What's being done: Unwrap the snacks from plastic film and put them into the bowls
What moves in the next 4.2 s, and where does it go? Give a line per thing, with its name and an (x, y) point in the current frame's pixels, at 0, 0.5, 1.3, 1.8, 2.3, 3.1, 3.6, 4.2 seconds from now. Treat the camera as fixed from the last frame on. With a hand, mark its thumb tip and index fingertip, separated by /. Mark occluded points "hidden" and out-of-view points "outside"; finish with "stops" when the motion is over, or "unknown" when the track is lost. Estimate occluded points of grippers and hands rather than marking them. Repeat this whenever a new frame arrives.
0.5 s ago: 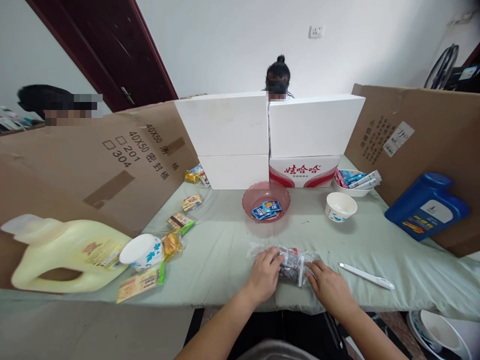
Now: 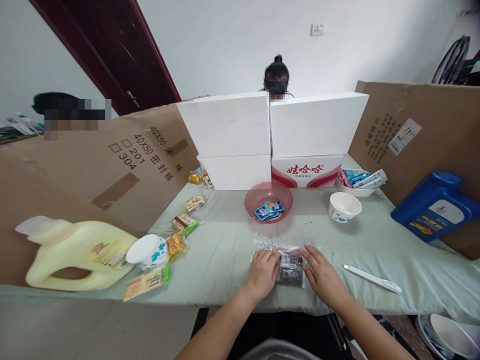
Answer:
dark snack packet with red and white edges: (290, 267) (291, 269) (292, 280) (264, 243) (269, 196) stops
clear plastic film: (285, 262) (286, 273) (281, 282) (272, 281) (277, 282) (279, 267) (289, 278) (283, 264)
left hand: (277, 265)/(283, 258) (287, 277)/(293, 276) (290, 291)/(293, 269) (266, 244)/(264, 235) (282, 236)/(284, 233) (259, 259)/(257, 240) (247, 303)/(252, 307) (252, 246)/(254, 245)
right hand: (304, 267)/(298, 255) (303, 261)/(298, 260) (312, 263)/(303, 250) (309, 265)/(303, 252) (309, 266)/(305, 251) (302, 257)/(304, 239) (333, 311)/(323, 312) (317, 257)/(318, 246)

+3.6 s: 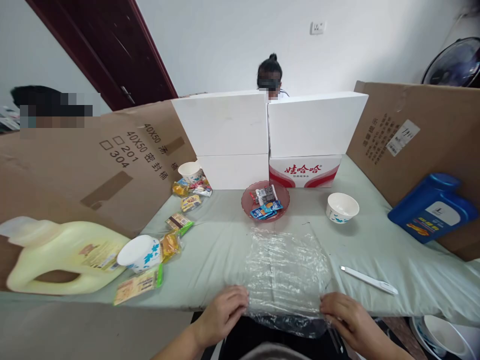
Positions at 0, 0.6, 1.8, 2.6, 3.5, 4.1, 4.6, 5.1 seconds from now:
clear plastic film: (285, 280) (279, 266) (283, 268) (281, 266) (286, 273) (290, 288) (286, 279) (281, 270)
left hand: (242, 306)/(248, 310) (249, 247)/(250, 245) (241, 293)/(248, 287) (247, 255)/(247, 253) (270, 276)/(268, 260) (297, 334)/(303, 314) (283, 285)/(286, 291) (275, 270)/(273, 272)
right hand: (329, 314)/(320, 314) (314, 258)/(315, 247) (321, 300)/(314, 297) (316, 260)/(317, 263) (317, 304)/(314, 276) (326, 326)/(308, 302) (301, 296)/(288, 290) (295, 299)/(290, 291)

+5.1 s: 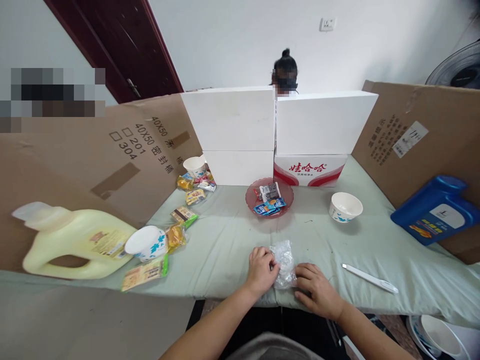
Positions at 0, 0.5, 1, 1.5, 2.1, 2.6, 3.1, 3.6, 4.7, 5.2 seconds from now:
clear plastic film: (283, 265) (285, 269) (286, 268) (284, 270) (283, 268) (285, 268) (284, 263) (280, 266) (343, 209) (346, 210)
clear plastic film: (185, 217) (185, 217) (185, 217) (185, 217) (185, 217) (185, 217) (185, 217) (185, 217) (185, 217) (213, 220)
left hand: (277, 265)/(275, 266) (277, 264)/(275, 266) (281, 274)/(279, 275) (274, 295)/(276, 295) (274, 288)/(275, 268) (278, 282)/(281, 283) (280, 255)/(278, 254) (269, 262)/(274, 261) (268, 265)/(271, 259) (202, 215)/(190, 207)
right hand: (296, 293)/(291, 286) (298, 292)/(299, 288) (291, 263)/(284, 256) (287, 265)/(283, 257) (295, 283)/(292, 256) (292, 291)/(287, 282) (289, 272)/(283, 255) (283, 280)/(276, 263) (331, 193)/(335, 202) unknown

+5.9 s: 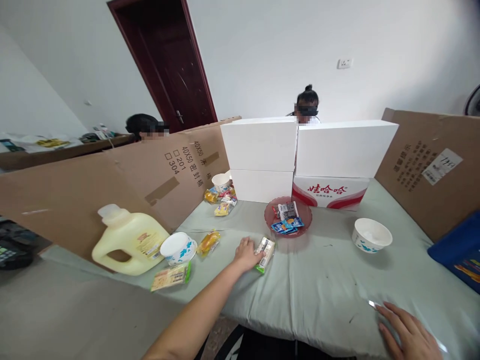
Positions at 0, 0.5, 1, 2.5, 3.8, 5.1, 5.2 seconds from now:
green-edged cracker packet: (264, 254) (304, 298) (303, 298) (300, 304) (293, 214) (286, 226) (286, 226)
clear plastic film: (264, 254) (304, 297) (304, 300) (294, 292) (281, 300) (293, 297) (295, 306)
white utility knife: (405, 326) (395, 324) (341, 301) (400, 325) stops
left hand: (263, 255)/(259, 242) (303, 319)/(312, 312) (297, 321)/(304, 313) (272, 318)/(277, 321) (290, 224)/(291, 215) (252, 329)/(263, 331) (254, 314)/(260, 320)
right hand: (381, 327)/(376, 309) (383, 315)/(370, 300) (331, 305)/(317, 299) (327, 350)/(332, 358) (311, 326)/(306, 300) (340, 357)/(324, 339) (338, 341)/(329, 340)

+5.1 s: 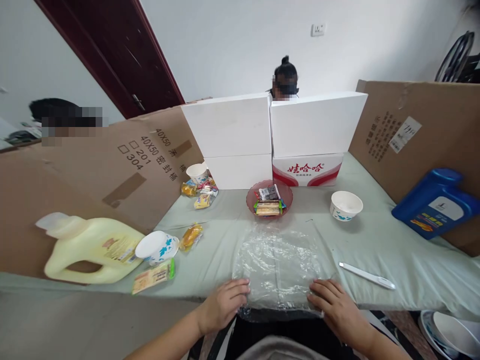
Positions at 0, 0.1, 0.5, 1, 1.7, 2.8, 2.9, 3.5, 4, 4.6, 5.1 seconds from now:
clear plastic film: (277, 271) (279, 278) (283, 257) (283, 257) (277, 256) (272, 258) (276, 257) (280, 249) (279, 248) (290, 272) (293, 268)
left hand: (241, 305)/(252, 305) (241, 293)/(249, 297) (252, 245)/(254, 244) (251, 241)/(248, 234) (245, 242)/(244, 233) (242, 262)/(242, 247) (245, 278)/(249, 264) (245, 242)/(249, 242) (271, 245)/(271, 237) (280, 280)/(282, 263) (291, 300)/(282, 261)
right hand: (320, 310)/(306, 300) (317, 298)/(310, 299) (315, 262)/(315, 249) (318, 261)/(318, 246) (307, 244)/(308, 237) (296, 277)/(293, 253) (303, 290)/(297, 267) (313, 246)/(310, 247) (290, 255)/(286, 241) (327, 309)/(313, 287) (297, 254)/(295, 258)

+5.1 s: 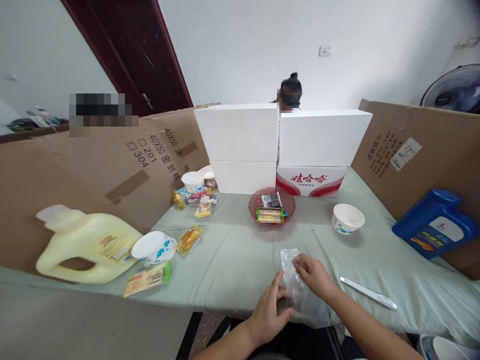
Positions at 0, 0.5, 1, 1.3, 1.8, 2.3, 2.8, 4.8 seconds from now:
clear plastic film: (293, 280) (292, 274) (294, 270) (293, 267) (293, 267) (296, 261) (287, 258) hidden
film-wrapped pale yellow snack: (204, 210) (204, 210) (204, 210) (204, 210) (204, 210) (204, 210) (204, 210) (214, 209)
left hand: (290, 314)/(283, 272) (286, 280)/(291, 279) (294, 283)/(300, 268) (299, 303)/(298, 264) (287, 284)/(290, 286) (287, 251)/(287, 252) (279, 248)/(283, 247) (225, 216)/(221, 210)
right hand: (297, 266)/(295, 270) (292, 253)/(290, 250) (307, 289)/(301, 275) (299, 304)/(297, 298) (302, 297)/(295, 285) (301, 260)/(299, 253) (285, 281)/(288, 256) unknown

